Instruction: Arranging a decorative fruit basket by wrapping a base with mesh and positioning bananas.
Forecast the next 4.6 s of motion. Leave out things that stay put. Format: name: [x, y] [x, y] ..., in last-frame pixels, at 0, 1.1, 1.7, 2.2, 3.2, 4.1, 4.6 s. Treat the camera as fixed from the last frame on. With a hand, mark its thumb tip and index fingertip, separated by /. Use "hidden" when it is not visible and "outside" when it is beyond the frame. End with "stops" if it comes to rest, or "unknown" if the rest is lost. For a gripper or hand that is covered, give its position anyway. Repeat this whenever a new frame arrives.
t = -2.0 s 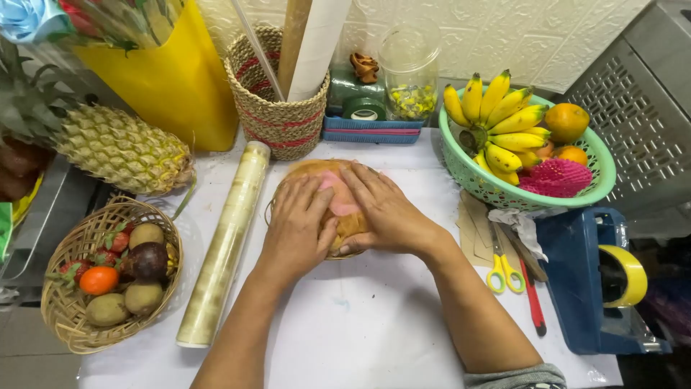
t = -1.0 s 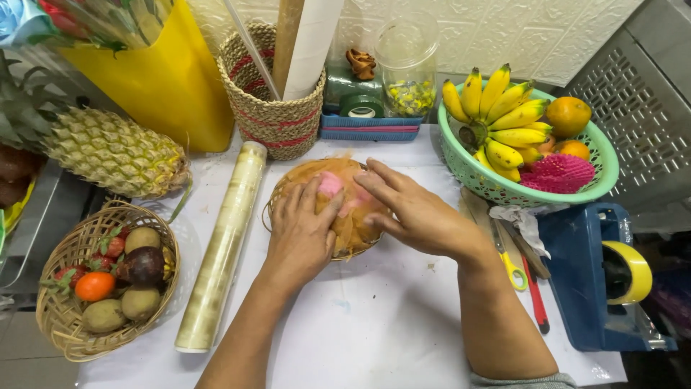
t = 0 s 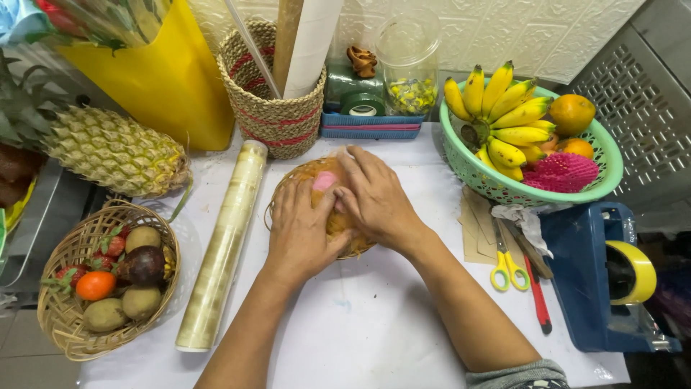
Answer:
orange and pink mesh fabric: [329, 201] [327, 203] [343, 205] [340, 205] [337, 206] stops
left hand: [351, 233]/[338, 188] [345, 234]/[329, 184] [351, 233]/[330, 182] [356, 233]/[331, 182] [353, 235]/[333, 182] [335, 223]/[331, 181] [339, 213]/[330, 176]
right hand: [339, 187]/[341, 154] [326, 194]/[332, 157] [373, 194]/[366, 173] [382, 187]/[374, 177] [339, 236]/[340, 171] [320, 249]/[324, 164] [328, 248]/[323, 168]

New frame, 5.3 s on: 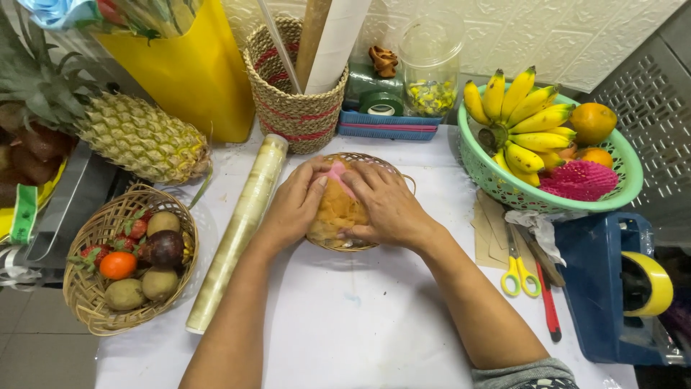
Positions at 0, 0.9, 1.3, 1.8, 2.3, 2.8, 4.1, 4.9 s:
orange and pink mesh fabric: [338, 203] [337, 198] [339, 198] [345, 197] [348, 197] [351, 196] [363, 204] [366, 202]
small round wicker basket with handles: [350, 202] [349, 198] [350, 198] [356, 197] [353, 194] [358, 192] [374, 200] [344, 215]
left hand: [323, 178]/[329, 167] [306, 219]/[322, 173] [316, 225]/[322, 170] [347, 191]/[332, 165] [347, 199]/[329, 172] [358, 203]/[340, 169] [362, 208]/[341, 176] [361, 206]/[341, 176]
right hand: [342, 235]/[341, 177] [341, 232]/[341, 169] [341, 234]/[341, 167] [340, 232]/[339, 171] [359, 240]/[351, 166] [355, 229]/[355, 161] [383, 221]/[379, 177] [493, 132]/[495, 136]

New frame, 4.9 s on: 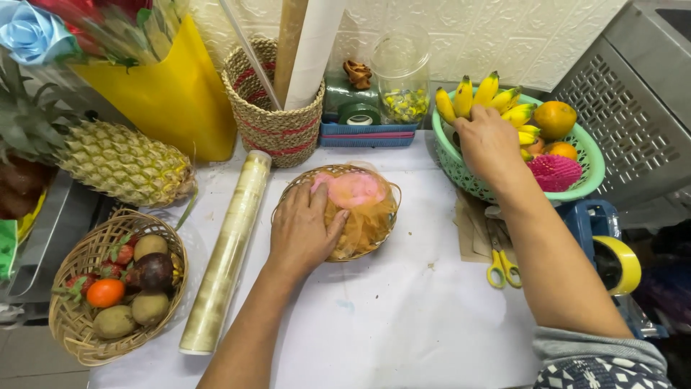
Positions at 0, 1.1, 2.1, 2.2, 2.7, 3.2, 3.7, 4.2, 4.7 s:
bunch of small yellow bananas: [489, 117] [522, 119] [570, 74] [564, 72] [382, 134] [341, 176] [345, 178] [344, 182] [339, 183]
orange and pink mesh fabric: [351, 210] [344, 211] [348, 209] [349, 209] [332, 217] [324, 244] [316, 226] stops
left hand: [346, 214]/[325, 186] [345, 213]/[324, 185] [344, 211]/[326, 179] [344, 212]/[326, 178] [344, 212]/[326, 180] [339, 218]/[323, 187] [339, 227]/[318, 171] [320, 201]/[311, 166] [237, 210]/[305, 153]
right hand: [465, 134]/[467, 138] [485, 123]/[489, 117] [541, 70]/[555, 49] [535, 70]/[546, 39] [378, 186]/[364, 187] [350, 212]/[335, 218] [351, 215]/[335, 219] [346, 220]/[330, 220] [345, 222]/[327, 224]

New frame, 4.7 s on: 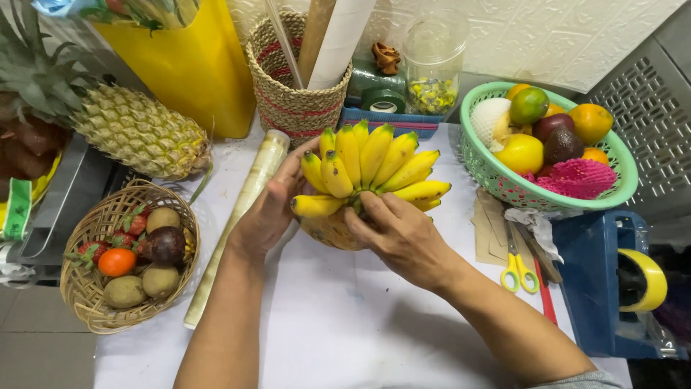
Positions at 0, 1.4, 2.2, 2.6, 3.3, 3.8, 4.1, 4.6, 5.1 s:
bunch of small yellow bananas: [367, 171] [367, 129] [353, 160] [353, 159] [354, 158] [352, 161] [354, 160] [364, 148] [391, 123]
small round wicker basket with handles: [348, 221] [351, 200] [353, 209] [383, 208] stops
left hand: [262, 190]/[331, 136] [317, 189]/[326, 163] [296, 184]/[304, 164] [313, 158]/[320, 144] [318, 167]/[302, 136] [306, 165]/[304, 142] [318, 166]/[305, 138] [336, 179]/[305, 120] [359, 169]/[327, 84]
right hand: [365, 211]/[346, 212] [366, 173]/[354, 167] [349, 194]/[341, 193] [355, 196]/[342, 183] [416, 135]/[412, 124] [383, 165]/[395, 151] [386, 163]/[398, 149] [396, 160]/[414, 119] [428, 149]/[449, 94]

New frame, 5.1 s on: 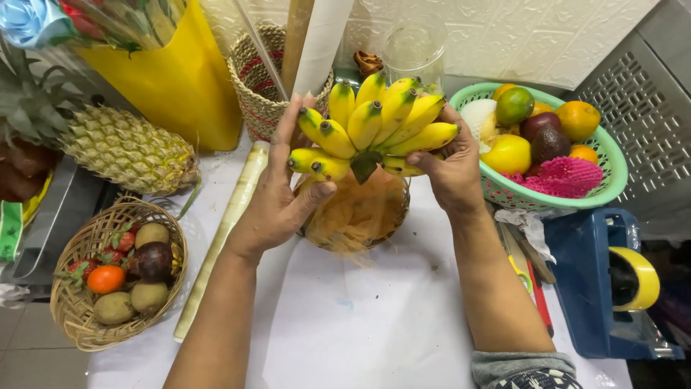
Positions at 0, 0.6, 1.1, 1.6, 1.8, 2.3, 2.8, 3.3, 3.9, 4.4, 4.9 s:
bunch of small yellow bananas: [367, 132] [354, 143] [361, 156] [359, 153] [361, 152] [363, 152] [366, 153] [349, 143] [317, 146] [299, 142] [313, 146]
orange and pink mesh fabric: [355, 213] [355, 213] [355, 213] [355, 213] [355, 213] [355, 213] [355, 213] [355, 213] [355, 213] [347, 234] [347, 235]
left hand: [331, 181]/[297, 98] [325, 178]/[288, 115] [324, 184]/[291, 123] [313, 174]/[289, 130] [320, 208]/[315, 157] [341, 196]/[304, 130] [349, 220]/[322, 169] [332, 196]/[319, 132] [298, 170]/[304, 150] [280, 167]/[290, 150] [294, 169]/[301, 154]
right hand: [408, 156]/[427, 100] [389, 158]/[405, 111] [398, 171]/[410, 123] [395, 160]/[403, 124] [400, 160]/[408, 125] [403, 160]/[411, 122] [406, 161]/[414, 122] [395, 142]/[396, 113] [453, 135]/[396, 129] [352, 237]/[353, 208] [343, 223]/[330, 200]

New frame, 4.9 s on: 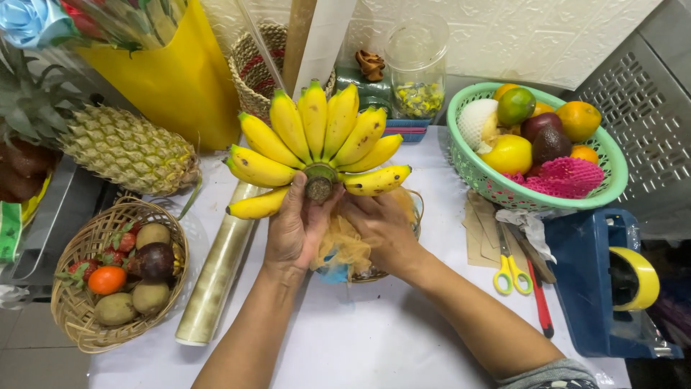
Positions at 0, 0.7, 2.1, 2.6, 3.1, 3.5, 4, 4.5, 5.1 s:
bunch of small yellow bananas: [316, 146] [335, 150] [380, 180] [386, 169] [379, 177] [368, 151] [363, 185] [522, 285] [478, 264]
orange and pink mesh fabric: [351, 236] [394, 260] stops
left hand: [297, 169]/[304, 154] [319, 168]/[325, 150] [370, 238]/[344, 198] [391, 228]/[366, 202] [378, 231]/[351, 189] [353, 212]/[345, 173] [346, 232]/[346, 181] [506, 323]/[509, 299] [458, 279]/[460, 257]
right hand: [345, 223]/[332, 200] [404, 202]/[396, 173] [416, 200]/[431, 169] [412, 190]/[435, 137] [406, 196]/[423, 158] [411, 170]/[432, 132] [466, 203]/[428, 161] [593, 328]/[557, 270] [526, 297]/[513, 270]

